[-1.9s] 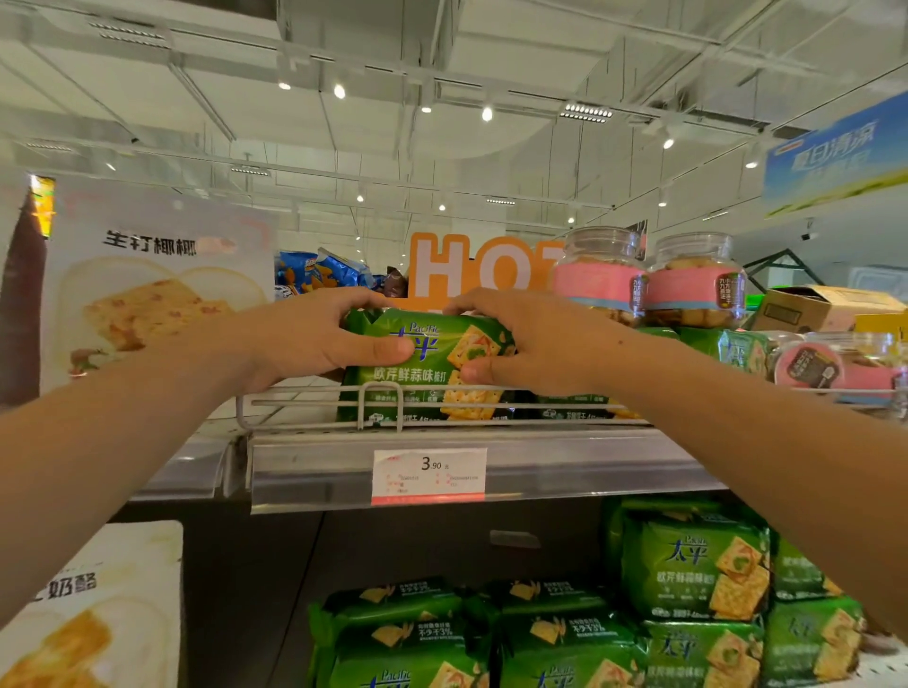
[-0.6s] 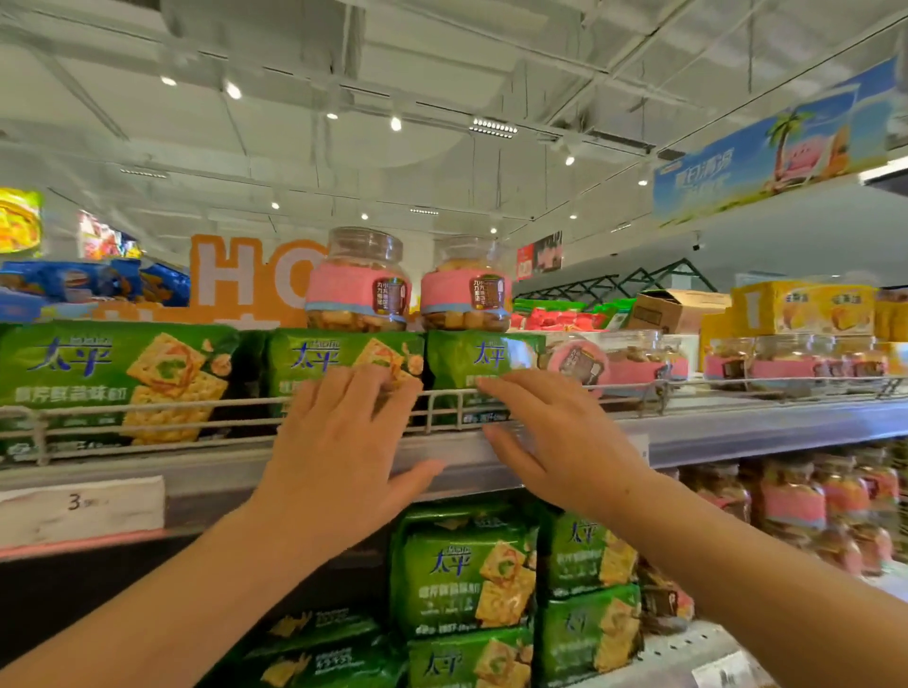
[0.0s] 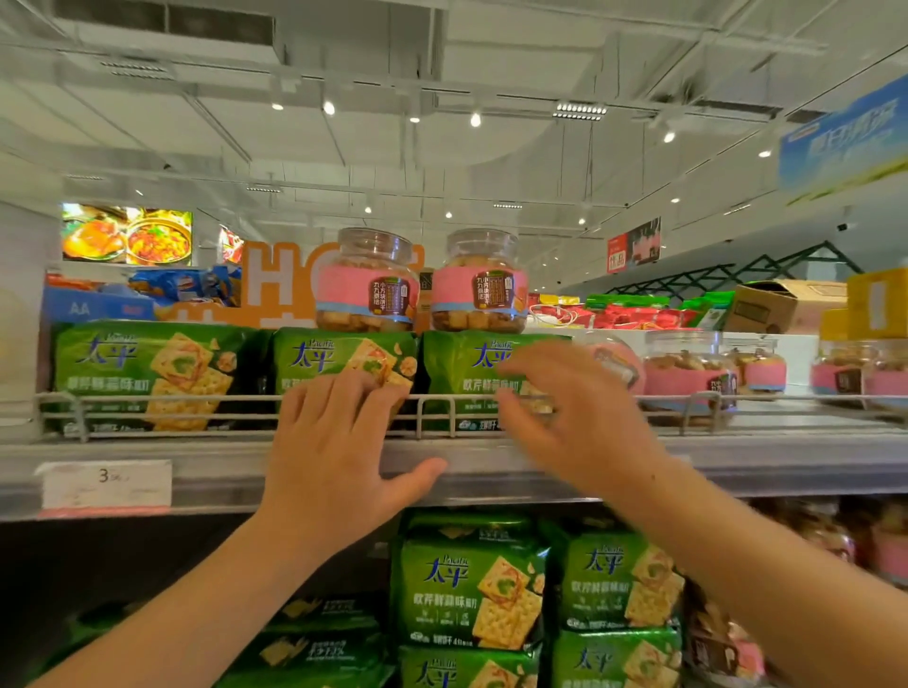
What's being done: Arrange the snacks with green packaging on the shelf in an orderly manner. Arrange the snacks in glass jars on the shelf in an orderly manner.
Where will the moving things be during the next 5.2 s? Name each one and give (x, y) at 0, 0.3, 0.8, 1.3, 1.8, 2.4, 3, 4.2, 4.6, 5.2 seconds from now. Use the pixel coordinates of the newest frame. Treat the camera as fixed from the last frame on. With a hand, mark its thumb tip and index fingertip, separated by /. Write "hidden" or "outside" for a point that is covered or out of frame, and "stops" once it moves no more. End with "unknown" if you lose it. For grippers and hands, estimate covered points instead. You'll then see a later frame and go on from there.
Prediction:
pink-labelled biscuit jar: (367, 281) (367, 281) (367, 281) (370, 286) (533, 235) (842, 311) (790, 379) (795, 387) stops
pink-labelled biscuit jar: (480, 282) (480, 282) (480, 284) (479, 285) (697, 238) outside (881, 360) (878, 385) stops
pink-labelled biscuit jar: (687, 379) (687, 379) (687, 379) (687, 379) (687, 379) (687, 379) (687, 379) (687, 379) (687, 379) (708, 382)
left hand: (439, 452)/(386, 394) (438, 453)/(391, 391) (429, 452)/(398, 396) (410, 248)/(386, 242) (579, 182)/(541, 156) (896, 279)/(836, 261) (828, 337)/(775, 324) (742, 278)/(724, 287) (632, 360)/(620, 332) (619, 326)/(643, 330)
right hand: (500, 389)/(494, 363) (458, 223)/(489, 205) (453, 247)/(476, 248) (455, 241)/(479, 237) (681, 184)/(702, 167) outside (859, 327)/(847, 308) (829, 304)/(802, 285) (684, 335)/(663, 318) (697, 341)/(683, 331)

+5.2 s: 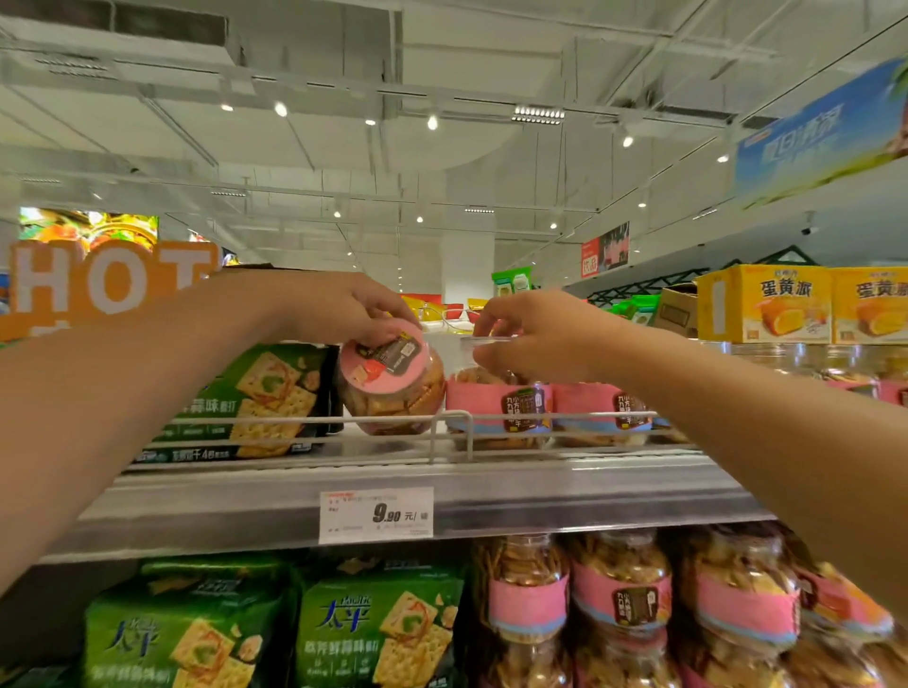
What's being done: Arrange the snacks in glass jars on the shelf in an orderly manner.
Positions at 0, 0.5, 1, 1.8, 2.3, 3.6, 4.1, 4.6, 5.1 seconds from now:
pink-labelled biscuit jar: (390, 376) (388, 397) (386, 399) (395, 289) (594, 281) (589, 290) (583, 286) stops
pink-labelled biscuit jar: (498, 397) (500, 398) (497, 399) (516, 293) (696, 279) (684, 292) stops
left hand: (396, 333)/(424, 338) (407, 316)/(423, 336) (392, 348)/(422, 339) (422, 248)/(439, 235) (638, 237)/(644, 232) (646, 221)/(652, 203) (844, 475)/(829, 408) (844, 497)/(801, 412) (859, 485)/(801, 413)
right hand: (470, 350)/(470, 339) (468, 351)/(467, 340) (457, 353)/(466, 339) (495, 239)/(501, 243) (676, 233)/(671, 234) (704, 239)/(687, 226) (892, 401)/(880, 389) outside outside

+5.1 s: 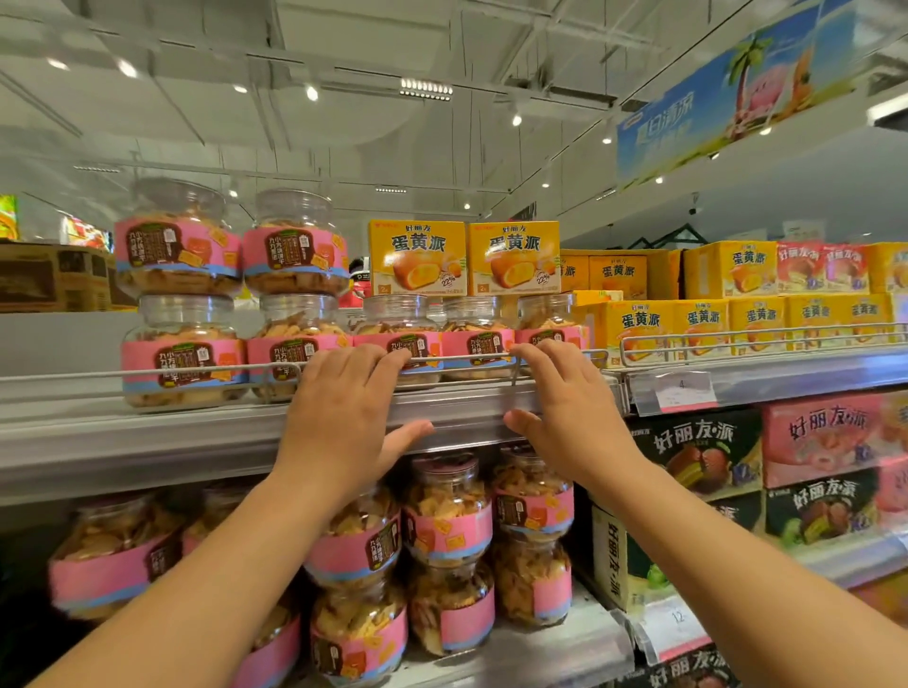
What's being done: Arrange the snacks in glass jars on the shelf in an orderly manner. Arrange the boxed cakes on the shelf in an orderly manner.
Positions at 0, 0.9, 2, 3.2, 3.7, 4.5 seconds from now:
yellow custard pie box: (417, 258) (417, 258) (469, 228) (628, 269) (643, 268) (627, 271)
yellow custard pie box: (514, 257) (514, 257) (557, 227) (696, 269) stops
left hand: (424, 425)/(391, 361) (448, 315)/(416, 310) (478, 242)/(466, 183) (654, 281)/(639, 237) (690, 270)/(651, 214) (684, 275)/(654, 233)
right hand: (505, 411)/(514, 342) (536, 316)/(529, 294) (545, 248)/(556, 183) (686, 279)/(677, 239) (710, 279)/(695, 213) (740, 262)/(725, 236)

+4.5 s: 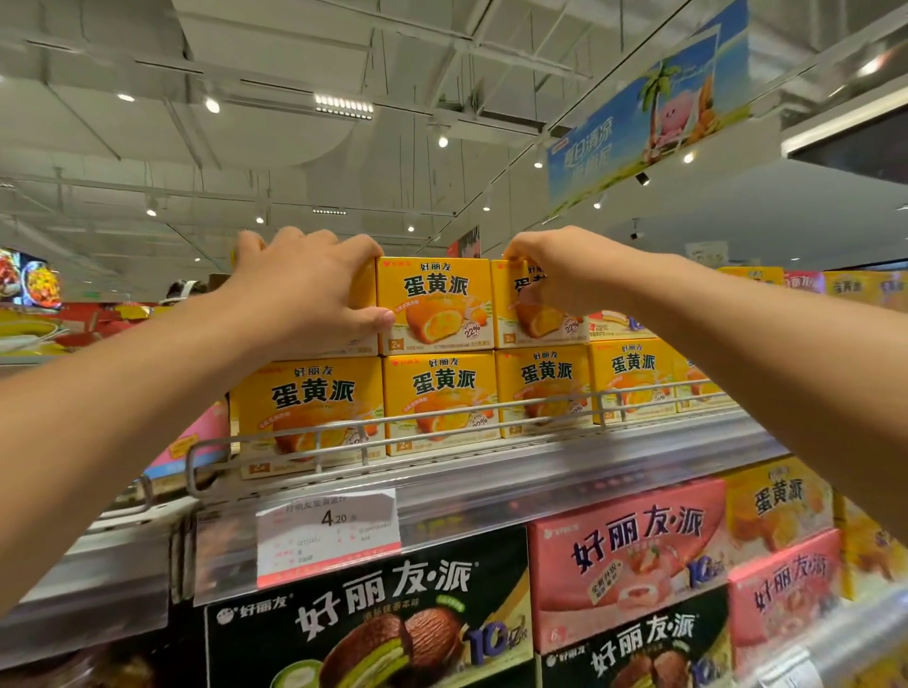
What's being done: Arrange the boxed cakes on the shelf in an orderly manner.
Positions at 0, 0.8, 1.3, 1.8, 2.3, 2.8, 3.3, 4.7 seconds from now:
red chocolate pie box: (689, 294) (689, 294) (689, 294) (689, 294) (682, 302) (708, 291) (901, 278) outside
yellow custard pie box: hidden (858, 294) (858, 294) (858, 294) (858, 294) (858, 294) hidden (894, 270)
left hand: (403, 313)/(377, 250) (680, 445)/(660, 364) (725, 440)/(657, 382) (724, 429)/(653, 387) (719, 433)/(656, 383) (723, 434)/(656, 385) (854, 372)/(792, 347) (895, 286)/(897, 233)
right hand: (519, 291)/(504, 255) (721, 396)/(702, 372) (764, 408)/(733, 367) (751, 348)/(731, 327) (670, 324)/(653, 261) (692, 315)/(678, 246) (901, 299)/(876, 230) outside

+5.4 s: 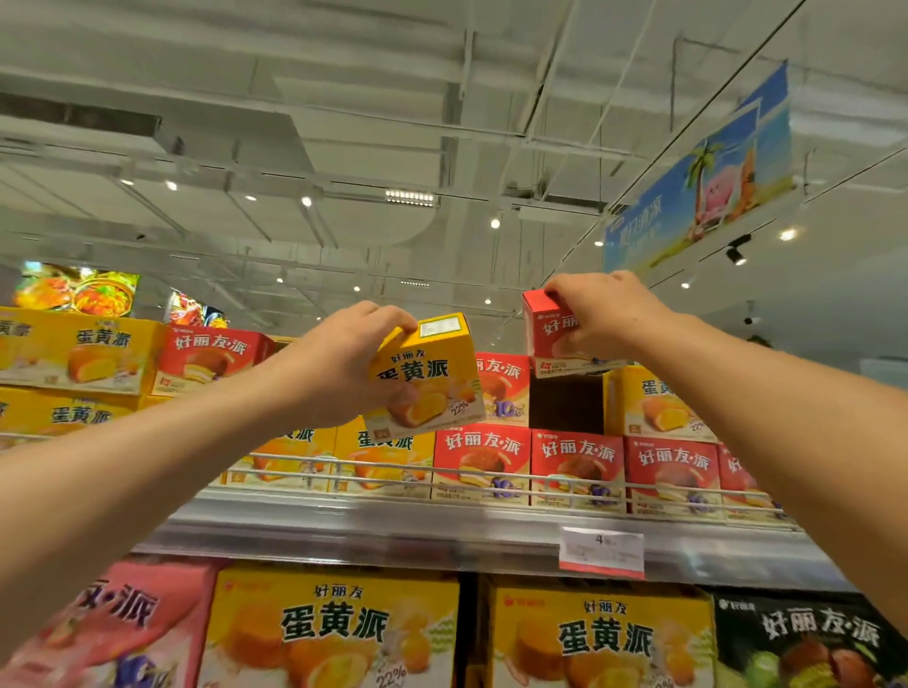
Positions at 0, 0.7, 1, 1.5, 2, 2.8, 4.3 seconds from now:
red chocolate pie box: (575, 333) (577, 395) stops
yellow custard pie box: (423, 377) (420, 396) (424, 404) (302, 301) (289, 309) (280, 312) (299, 369)
left hand: (414, 385)/(424, 320) (410, 402)/(422, 337) (420, 410)/(423, 352) (208, 335)/(210, 257) (210, 369)/(220, 302) (215, 368)/(215, 327) (210, 363)/(222, 322)
right hand: (547, 348)/(547, 300) (547, 405)/(538, 368) (423, 383)/(406, 335) (317, 310)/(309, 255) (305, 307)/(296, 266) (307, 309)/(289, 272) (311, 365)/(319, 354)

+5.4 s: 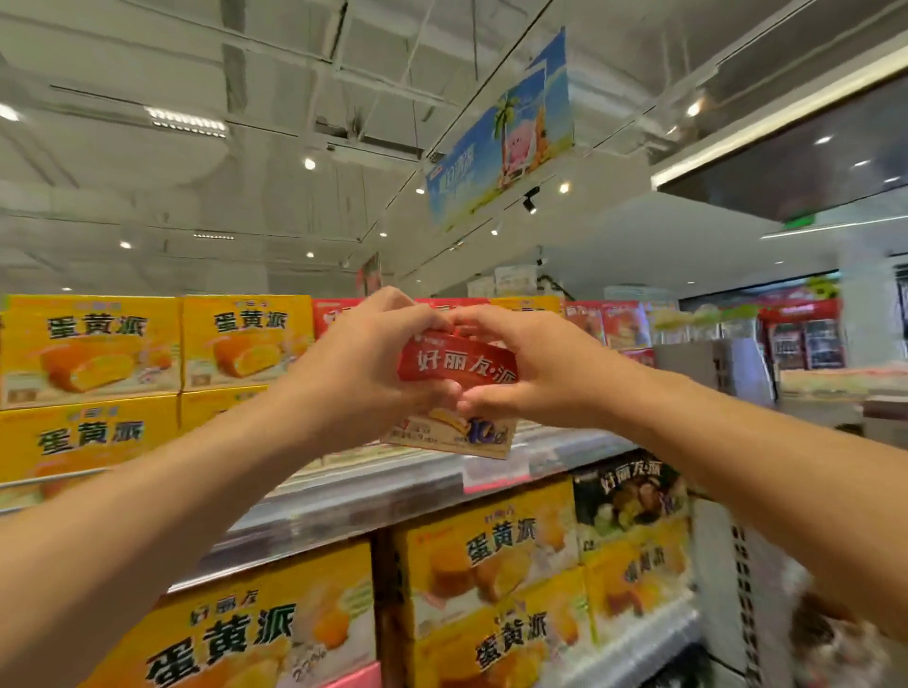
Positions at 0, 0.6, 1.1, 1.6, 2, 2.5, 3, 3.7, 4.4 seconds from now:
red chocolate pie box: (454, 393) (723, 361) (706, 282) (560, 263) (526, 278) (525, 328) stops
yellow custard pie box: (529, 306) (530, 327) (547, 274) (476, 276) (453, 294) (477, 316) (496, 339) (527, 353) (294, 382)
left hand: (464, 387)/(457, 319) (553, 343)/(525, 275) (557, 279)/(554, 238) (490, 288)/(494, 230) (468, 302)/(471, 249) (490, 320)/(487, 269) (509, 340)/(505, 291) (545, 348)/(537, 302) (294, 397)/(243, 284)
right hand: (449, 401)/(433, 312) (728, 363)/(705, 315) (707, 287)/(697, 243) (552, 260)/(542, 224) (516, 275)/(505, 246) (519, 321)/(500, 288) (555, 325)/(545, 300) (589, 310)/(554, 286) (331, 362)/(320, 308)

